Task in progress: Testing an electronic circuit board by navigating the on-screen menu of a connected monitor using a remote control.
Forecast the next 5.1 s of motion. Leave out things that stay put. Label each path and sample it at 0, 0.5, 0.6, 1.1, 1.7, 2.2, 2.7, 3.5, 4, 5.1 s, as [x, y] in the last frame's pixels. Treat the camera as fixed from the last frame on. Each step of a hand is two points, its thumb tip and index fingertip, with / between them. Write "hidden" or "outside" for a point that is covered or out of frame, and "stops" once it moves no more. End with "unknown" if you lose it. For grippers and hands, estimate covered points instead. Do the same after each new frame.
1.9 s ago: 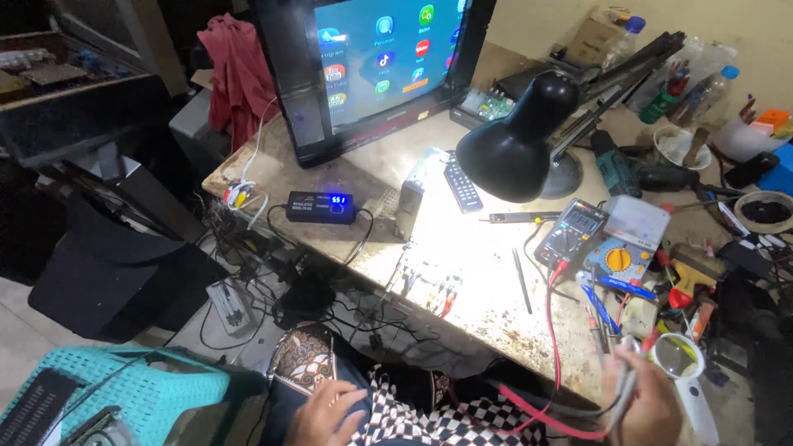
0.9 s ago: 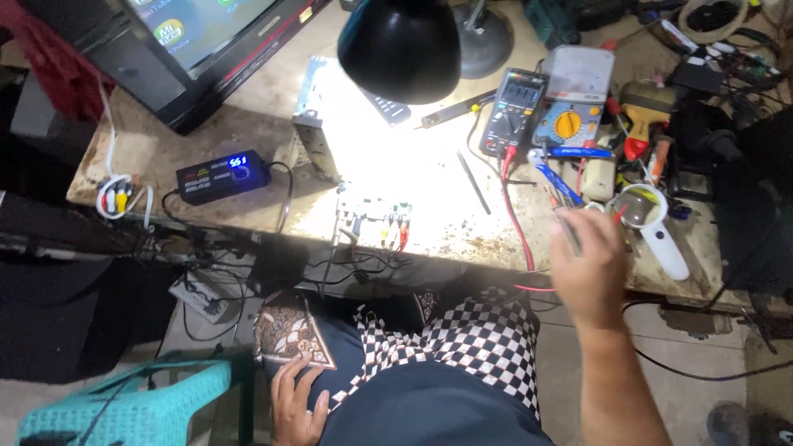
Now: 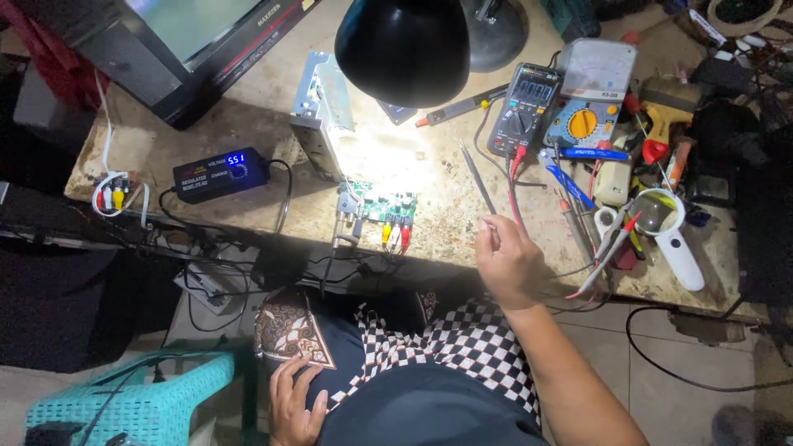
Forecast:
black remote control: [395, 110] [395, 110] [395, 110] [395, 110] [395, 110] [395, 110] [372, 76] [386, 322] [403, 309] [384, 338]
right hand: [486, 229]/[485, 220] [483, 229]/[479, 219] [480, 230]/[478, 221] [480, 230]/[477, 223] [478, 230]/[476, 224] [435, 138]/[426, 106] [385, 96]/[397, 77] [412, 311]/[387, 303] [423, 289]/[389, 296] [374, 337]/[375, 332]

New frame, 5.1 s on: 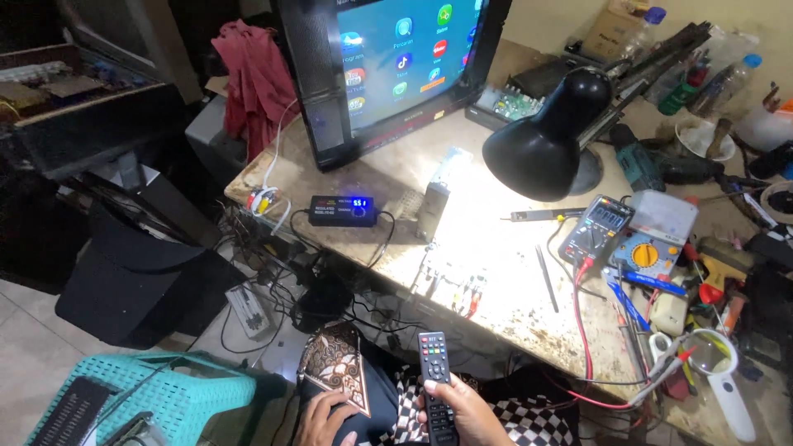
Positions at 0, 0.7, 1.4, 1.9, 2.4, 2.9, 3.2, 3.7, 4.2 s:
right hand: [426, 383]/[425, 381] [430, 377]/[426, 376] [450, 365]/[438, 380] [447, 367]/[430, 382] [440, 373]/[435, 382] stops

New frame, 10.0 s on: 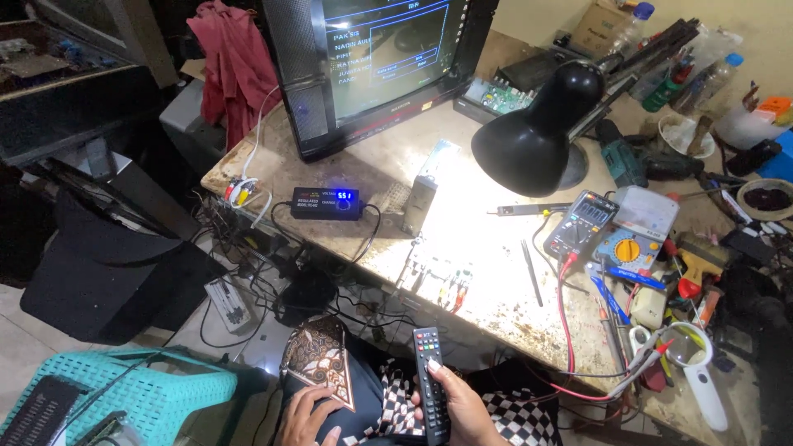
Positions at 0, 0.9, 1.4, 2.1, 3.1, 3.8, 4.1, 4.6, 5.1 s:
black remote control: [432, 384] [437, 365] [436, 365] [428, 362] [428, 364] [423, 368] [426, 366] [432, 360] [427, 360]
right hand: [433, 366]/[418, 379] [448, 372]/[427, 352] [440, 381]/[427, 348] [431, 405]/[422, 345] [434, 381]/[420, 349] [426, 392]/[416, 350] [432, 385]/[420, 349] [438, 384]/[422, 349] [433, 402]/[419, 346]

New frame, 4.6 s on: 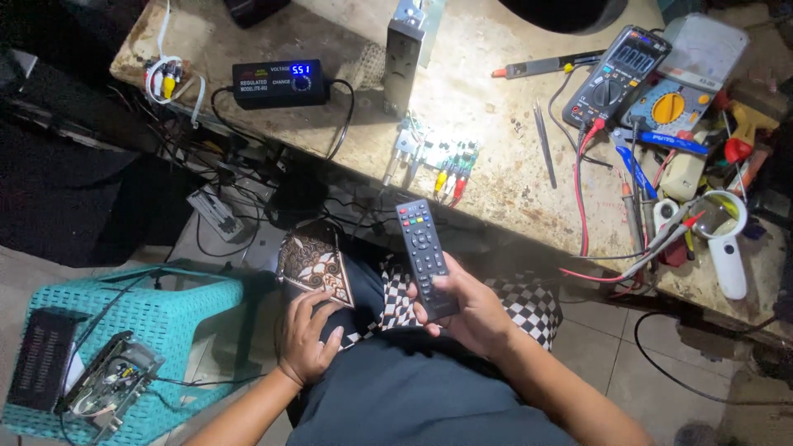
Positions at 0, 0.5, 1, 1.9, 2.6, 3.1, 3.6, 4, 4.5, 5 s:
black remote control: [428, 259] [422, 259] [426, 258] [425, 271] [432, 283] stops
right hand: [435, 284]/[415, 248] [431, 303]/[412, 245] [434, 275]/[418, 243] [429, 271]/[413, 255] [427, 268]/[415, 264] [431, 269]/[418, 265] [430, 268]/[419, 264] [433, 266]/[418, 264] [441, 260]/[426, 270] [441, 260]/[424, 272]

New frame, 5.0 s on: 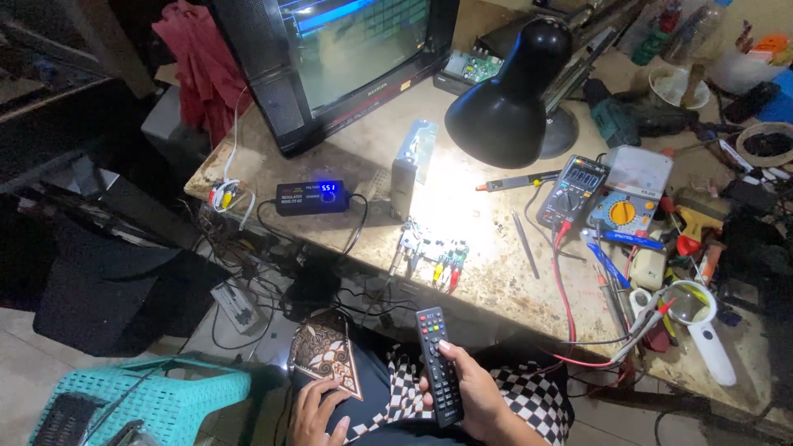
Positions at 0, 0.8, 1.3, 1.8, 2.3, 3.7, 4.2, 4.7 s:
black remote control: [440, 367] [440, 365] [444, 365] [439, 366] [440, 367] [506, 311] [523, 292] [522, 292]
left hand: [346, 415]/[350, 394] [346, 414]/[351, 394] [347, 415]/[349, 394] [346, 413]/[351, 394] [347, 415]/[350, 393] [362, 407]/[349, 391] [358, 391]/[352, 395] [365, 384]/[356, 381]
right hand: [443, 344]/[428, 357] [444, 343]/[425, 360] [442, 344]/[430, 362] [438, 346]/[426, 361] [436, 351]/[424, 361] [516, 298]/[493, 294] [527, 285]/[512, 291] [518, 285]/[512, 281]

